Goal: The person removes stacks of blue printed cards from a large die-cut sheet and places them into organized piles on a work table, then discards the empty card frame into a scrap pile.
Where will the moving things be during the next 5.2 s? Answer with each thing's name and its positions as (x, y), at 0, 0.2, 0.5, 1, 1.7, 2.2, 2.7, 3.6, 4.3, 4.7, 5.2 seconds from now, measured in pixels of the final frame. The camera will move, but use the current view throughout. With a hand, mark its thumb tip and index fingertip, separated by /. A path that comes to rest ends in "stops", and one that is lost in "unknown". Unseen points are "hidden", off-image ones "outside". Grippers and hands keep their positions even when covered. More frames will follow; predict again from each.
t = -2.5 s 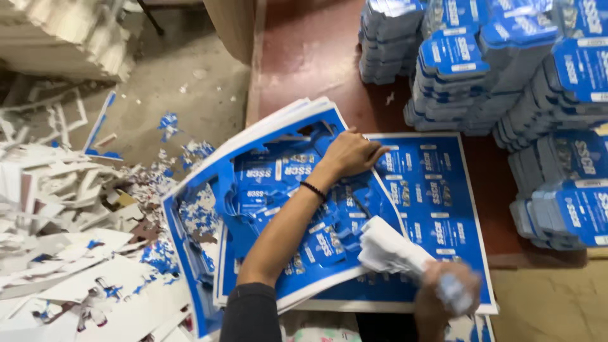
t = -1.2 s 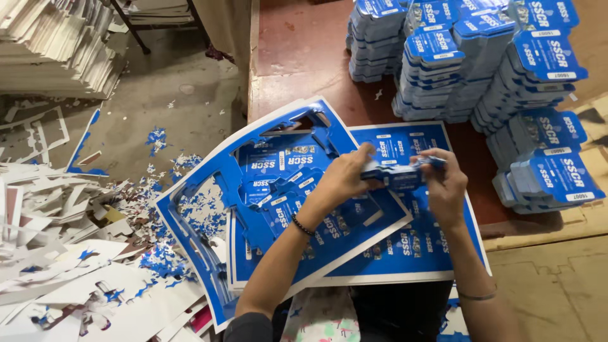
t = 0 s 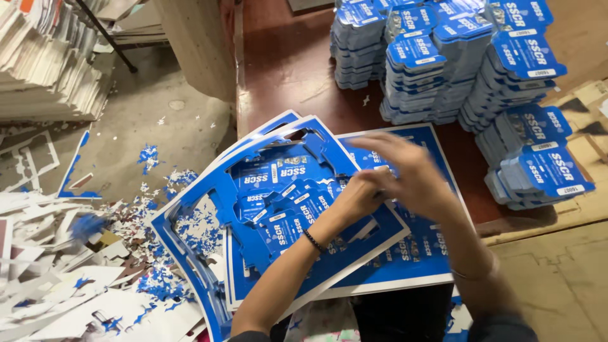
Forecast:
blue printed card bundle (first): (388, 185) (390, 185) (389, 186) (394, 174) (359, 137) (344, 105) (346, 108) (359, 101) (353, 110) stops
blue die-cut sheet frame stack: (277, 219) (277, 219) (277, 219) (277, 219) (277, 219) (277, 219) (277, 219) (277, 219) (277, 219) (283, 221) (288, 227)
left hand: (391, 197)/(389, 182) (389, 195)/(384, 179) (389, 201)/(390, 182) (386, 183)/(373, 161) (353, 157)/(338, 142) (327, 88)/(320, 89) (333, 94)/(330, 94) (350, 118)/(333, 86) (329, 116)/(311, 85) (261, 205)/(258, 202) (242, 204)/(251, 204)
right hand: (362, 171)/(358, 145) (402, 192)/(405, 184) (378, 183)/(363, 152) (414, 186)/(421, 177) (361, 146)/(357, 147) (389, 133)/(380, 131) (386, 137)/(379, 133) (379, 140)/(372, 136) (370, 146)/(365, 144) (319, 177)/(320, 173) (262, 210)/(286, 203)

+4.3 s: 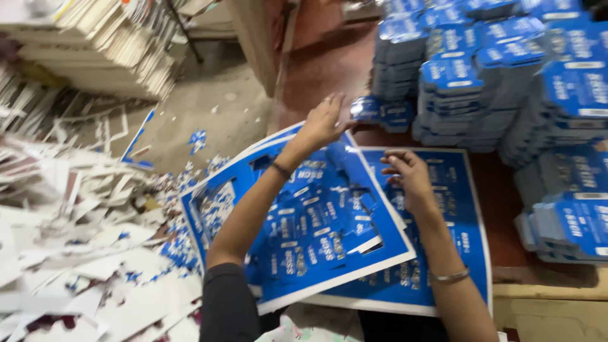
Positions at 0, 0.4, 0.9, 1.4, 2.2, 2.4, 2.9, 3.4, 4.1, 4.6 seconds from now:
blue printed card bundle (second): (323, 226) (323, 226) (323, 226) (323, 226) (323, 226) (323, 226) (323, 226) (328, 233) (429, 236) (458, 199)
left hand: (355, 121)/(343, 89) (274, 194)/(273, 192) (256, 190)/(266, 192) (327, 287)/(323, 263) (332, 266)/(324, 255) (322, 237)/(315, 229) (319, 239)/(290, 202) (308, 229)/(275, 200) (278, 189)/(277, 203) (324, 251)/(292, 200)
right hand: (392, 157)/(387, 154) (333, 178)/(336, 175) (274, 199)/(299, 198) (296, 167)/(297, 189) (289, 193)/(301, 194) (294, 198)/(305, 196) (291, 193)/(302, 195) (277, 197)/(299, 202) (384, 187)/(397, 204) (540, 184)/(545, 194)

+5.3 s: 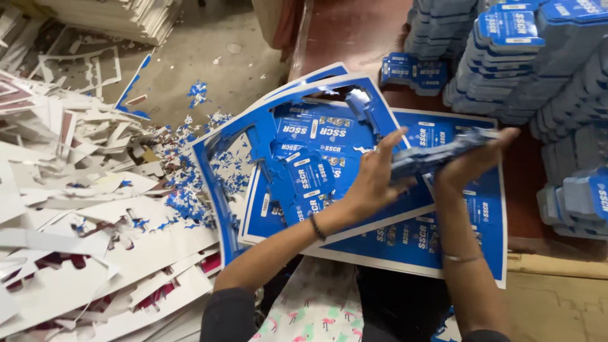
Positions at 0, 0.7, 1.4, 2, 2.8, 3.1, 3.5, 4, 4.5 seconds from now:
blue printed card bundle (second): (442, 155) (418, 159) (415, 149) (421, 150) (430, 162) (440, 163) (424, 169) (424, 165) (418, 163)
left hand: (412, 182)/(396, 132) (394, 175)/(391, 128) (399, 162)/(400, 155) (404, 159)/(403, 158) (414, 167)/(417, 162) (419, 167)/(419, 164) (413, 163)/(414, 156) (413, 165)/(414, 155) (418, 166)/(418, 156)
right hand: (463, 134)/(471, 132) (421, 171)/(425, 160) (423, 144)/(446, 149) (432, 134)/(440, 151) (455, 164)/(459, 164) (458, 173)/(475, 170) (453, 186)/(449, 188) (537, 165)/(495, 174) (435, 193)/(460, 197)

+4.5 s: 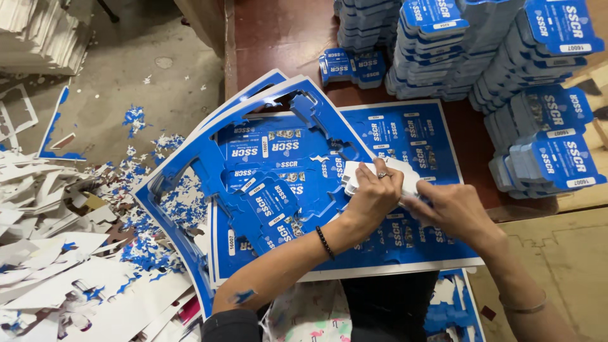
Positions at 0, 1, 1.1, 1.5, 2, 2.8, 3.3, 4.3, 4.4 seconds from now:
blue printed card bundle (second): (382, 179) (384, 142) (382, 142) (381, 143) (389, 115) (414, 127) (407, 126) (407, 140) (413, 134)
left hand: (383, 177)/(380, 167) (365, 157)/(369, 148) (365, 158)/(368, 146) (366, 161)/(369, 144) (362, 124)/(339, 98) (386, 133)/(394, 99) (387, 129)/(382, 111) (385, 137)/(386, 119) (387, 135)/(385, 117)
right hand: (405, 203)/(429, 202) (430, 205)/(429, 178) (417, 186)/(432, 155) (510, 133)/(496, 138) (419, 140)/(419, 124) (431, 152)/(438, 118) (409, 139)/(437, 103) (415, 137)/(422, 138) (419, 150)/(424, 147)

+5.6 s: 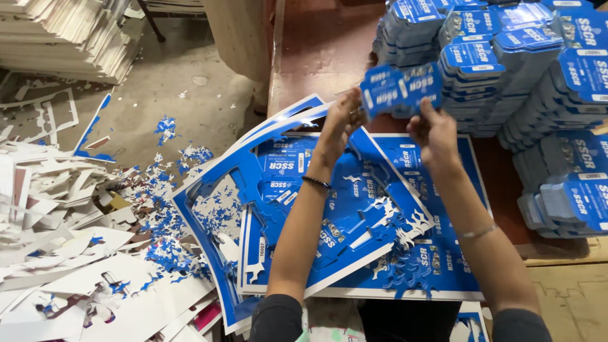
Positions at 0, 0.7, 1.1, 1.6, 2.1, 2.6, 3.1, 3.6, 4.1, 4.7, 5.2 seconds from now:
blue printed card bundle (third): (288, 211) (288, 211) (288, 211) (288, 211) (288, 211) (300, 244) (310, 292) (413, 216) (331, 176) (329, 177) (340, 166)
blue die-cut sheet frame stack: (299, 211) (299, 211) (299, 211) (299, 211) (299, 211) (315, 199) (306, 209) stops
left hand: (356, 90)/(363, 95) (309, 87)/(324, 94) (310, 87)/(325, 94) (312, 93)/(320, 94) (260, 190)/(246, 187) (266, 177)/(273, 194) (279, 180)/(276, 191) (284, 188)/(276, 195) (310, 192)/(308, 175) (301, 196)/(309, 169) (332, 182)/(329, 158)
right hand: (426, 99)/(423, 108) (408, 94)/(406, 106) (413, 96)/(403, 104) (317, 179)/(322, 181) (277, 198)/(295, 193) (283, 229)/(305, 235) (319, 340)/(309, 309) (435, 207)/(435, 208) (337, 181)/(341, 155) (348, 185)/(348, 152) (352, 181)/(350, 144)

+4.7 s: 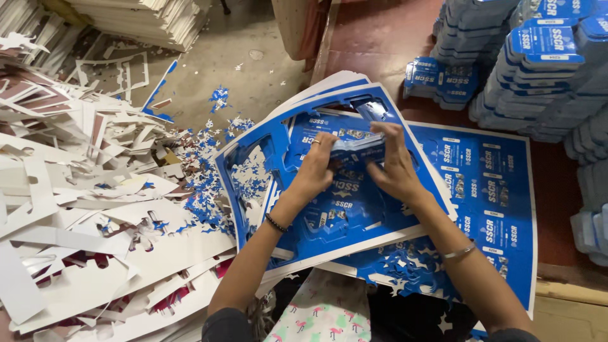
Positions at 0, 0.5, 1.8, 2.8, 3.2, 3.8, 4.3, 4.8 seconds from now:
blue printed card bundle (third): (358, 150) (371, 140) (368, 151) (370, 138) (346, 126) (433, 65) (435, 71) (435, 71)
left hand: (326, 165)/(338, 139) (359, 154)/(359, 129) (374, 126)/(388, 148) (366, 119)/(371, 125) (332, 114)/(342, 119) (369, 116)/(370, 121) (367, 113)/(370, 120) (264, 124)/(276, 121)
right hand: (375, 159)/(378, 123) (380, 157)/(382, 115) (440, 126)/(429, 150) (388, 141)/(384, 142) (363, 158)/(363, 149) (462, 80)/(451, 87) (484, 74)/(472, 82) (402, 151)/(421, 145)

